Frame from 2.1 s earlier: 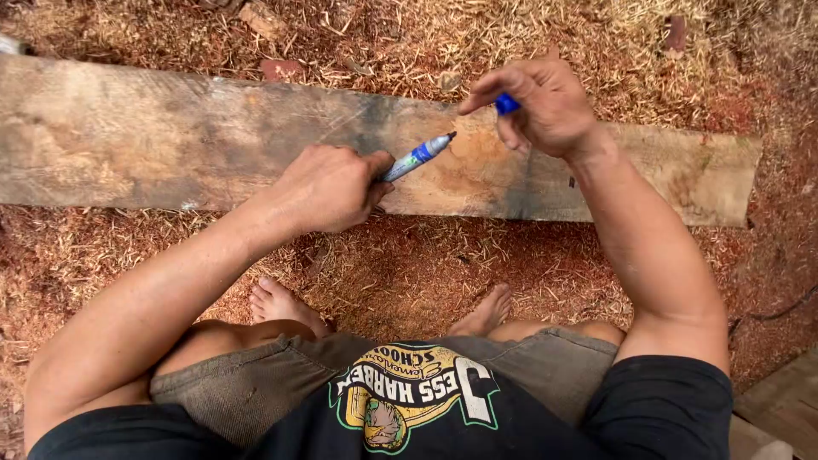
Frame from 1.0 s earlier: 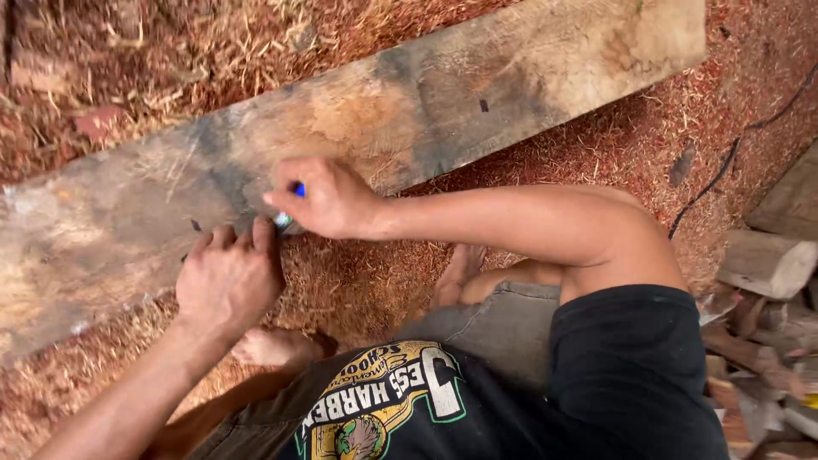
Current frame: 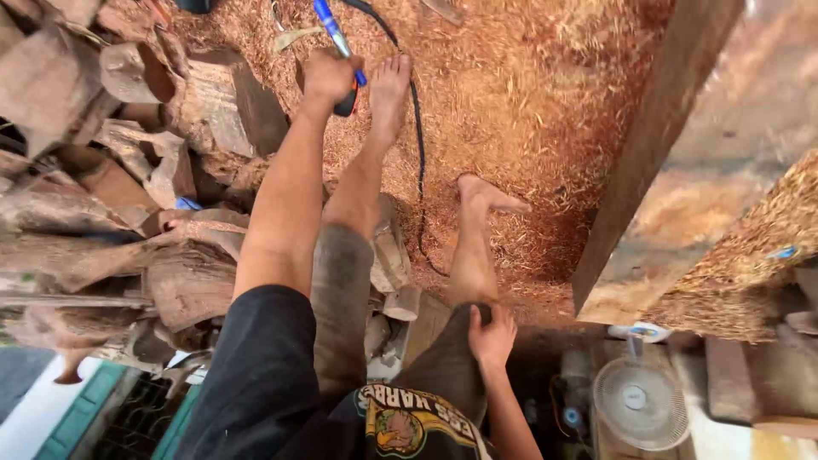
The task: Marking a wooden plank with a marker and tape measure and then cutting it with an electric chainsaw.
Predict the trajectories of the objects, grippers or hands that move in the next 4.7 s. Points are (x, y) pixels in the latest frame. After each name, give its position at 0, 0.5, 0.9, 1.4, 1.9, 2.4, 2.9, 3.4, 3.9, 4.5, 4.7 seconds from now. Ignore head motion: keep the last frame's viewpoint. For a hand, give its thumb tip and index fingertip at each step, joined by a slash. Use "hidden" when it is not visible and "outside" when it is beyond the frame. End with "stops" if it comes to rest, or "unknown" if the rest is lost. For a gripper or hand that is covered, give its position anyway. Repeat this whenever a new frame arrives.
blue and white marker: (339, 41) (311, 3) outside outside stops
black and orange tape measure: (346, 100) (332, 57) (319, 19) outside stops
teal electric chainsaw: hidden (330, 22) (311, 42) (278, 75) (420, 187) (492, 230) (502, 236) stops
right hand: (477, 309)/(489, 303) (477, 320)/(485, 315) (486, 326)/(495, 321) (368, 247)/(415, 225) (373, 260)/(407, 250) (409, 244)/(423, 241) (424, 244)/(431, 242) stops

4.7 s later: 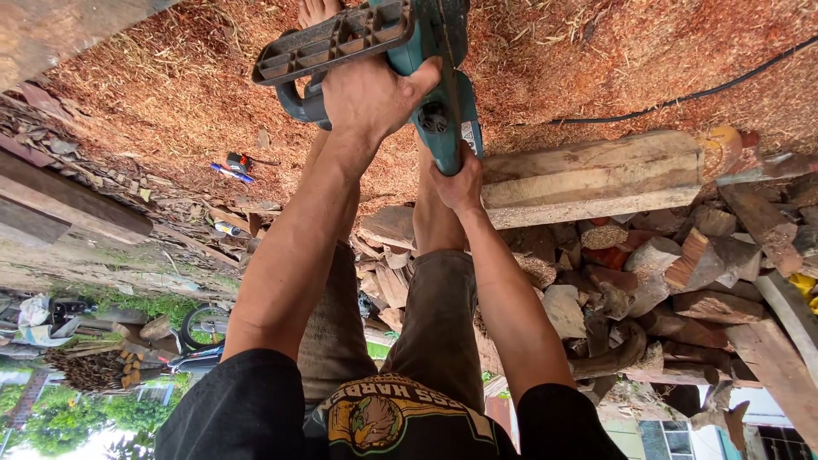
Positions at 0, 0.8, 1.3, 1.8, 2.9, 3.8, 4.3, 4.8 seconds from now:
left hand: (437, 64)/(398, 46) (440, 63)/(401, 53) (433, 58)/(389, 49) (432, 49)/(385, 53) (431, 42)/(391, 27) (427, 32)/(408, 31) (439, 30)/(409, 15) (431, 29)/(401, 16)
right hand: (432, 163)/(445, 145) (434, 163)/(445, 146) (434, 163)/(445, 146) (435, 166)/(448, 150) (435, 169)/(447, 151) (434, 132)/(446, 111) (436, 147)/(448, 129) (433, 161)/(446, 143)

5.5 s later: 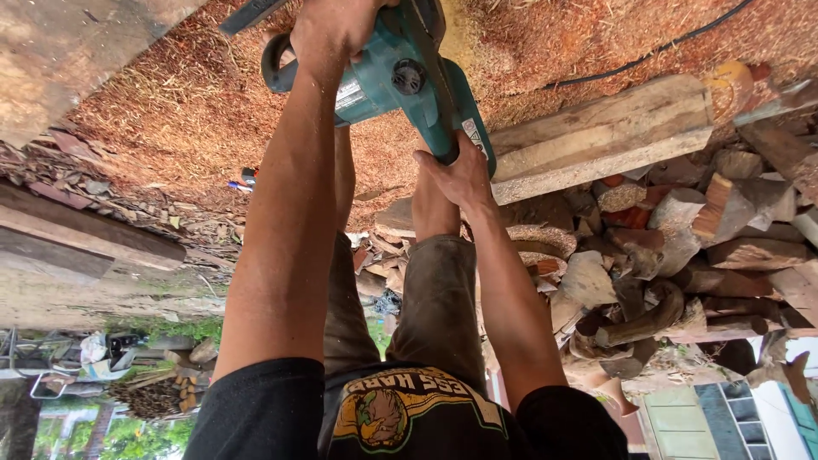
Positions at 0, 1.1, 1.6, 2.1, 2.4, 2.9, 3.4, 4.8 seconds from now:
teal electric chainsaw: (394, 49) (398, 29) (399, 34) (402, 26) (402, 19) (399, 17) (399, 17) outside
right hand: (415, 157)/(440, 140) (430, 109)/(436, 94) (432, 123)/(439, 113) (434, 113)/(437, 99) (435, 106)/(434, 87) (434, 111)/(435, 93) (434, 116)/(434, 98) (435, 97)/(436, 85)

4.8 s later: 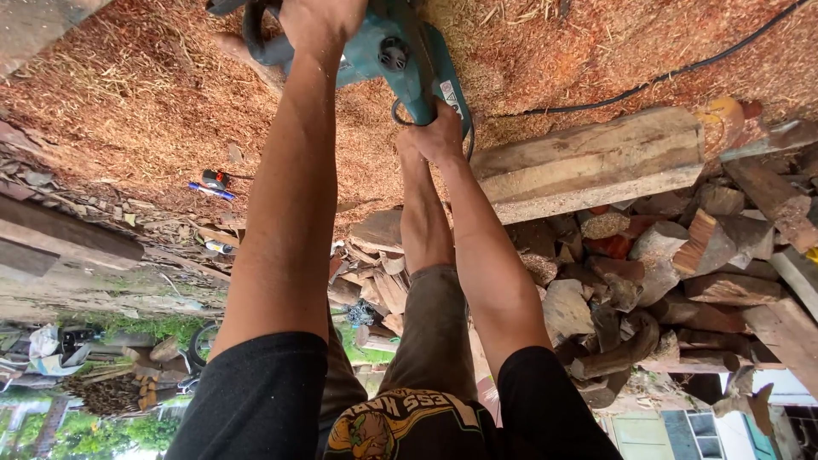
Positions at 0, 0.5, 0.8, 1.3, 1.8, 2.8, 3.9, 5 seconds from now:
teal electric chainsaw: (381, 29) (381, 30) (383, 30) (382, 27) (393, 111) (413, 143) (388, 137) (403, 157)
right hand: (413, 126)/(416, 114) (414, 127)/(415, 113) (413, 126)/(415, 113) (412, 130)/(417, 111) (421, 204)/(432, 184) (439, 230)/(444, 218) (411, 233)/(429, 216) (429, 253)/(439, 238)

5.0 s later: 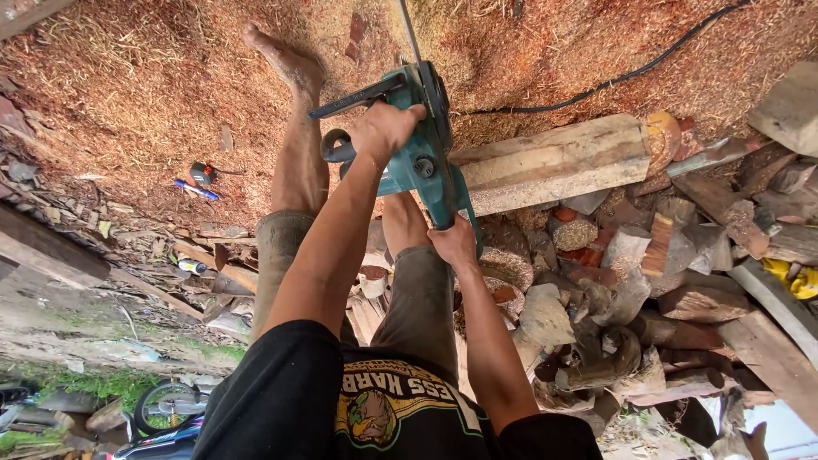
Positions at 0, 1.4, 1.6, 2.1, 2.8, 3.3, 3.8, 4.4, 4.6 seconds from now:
teal electric chainsaw: (415, 130) (414, 135) (416, 135) (416, 147) (187, 83) (124, 154) (137, 107) (256, 97) (228, 90)
left hand: (423, 112)/(389, 119) (422, 116)/(388, 128) (423, 116)/(389, 129) (423, 138)/(393, 157) (157, 83)/(164, 94) (111, 167)/(129, 175) (102, 113)/(80, 103) (250, 124)/(221, 87) (221, 105)/(208, 96)
right hand: (433, 232)/(443, 220) (432, 231)/(441, 221) (433, 231)/(442, 222) (431, 237)/(442, 223) (402, 142)/(404, 110) (271, 166)/(273, 124) (242, 178)/(256, 142) (289, 195)/(304, 182) (268, 189)/(283, 173)

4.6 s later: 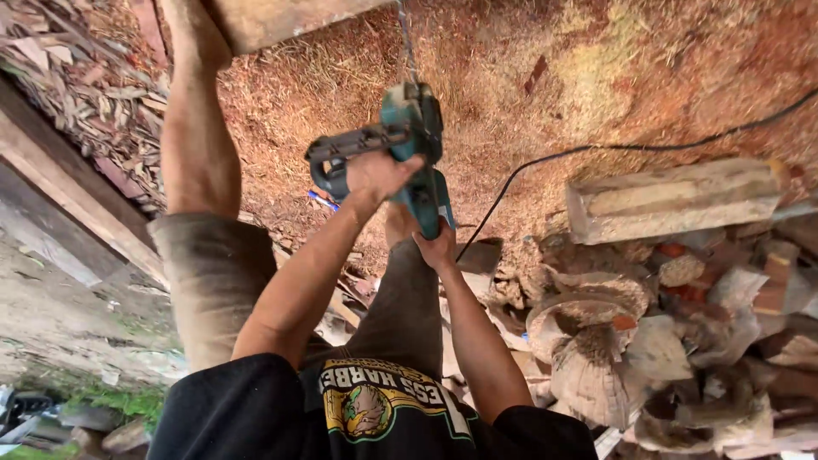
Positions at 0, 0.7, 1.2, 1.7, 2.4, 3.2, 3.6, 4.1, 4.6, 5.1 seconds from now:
teal electric chainsaw: (409, 143) (385, 102) (384, 107) (383, 107) (386, 105) stops
left hand: (423, 160)/(400, 149) (393, 104)/(367, 103) (388, 108)/(367, 117) (387, 108)/(367, 117) (391, 105)/(367, 106) (390, 104)/(367, 101) (390, 101)/(368, 110) (389, 94)/(365, 97) (388, 83)/(362, 83) (391, 89)/(370, 98)
right hand: (414, 231)/(428, 217) (389, 188)/(403, 176) (393, 187)/(405, 176) (394, 189)/(406, 175) (396, 190)/(407, 176) (397, 193)/(406, 182) (397, 193)/(406, 182) (398, 197)/(408, 186) (399, 203)/(408, 195) (398, 195)/(405, 184)

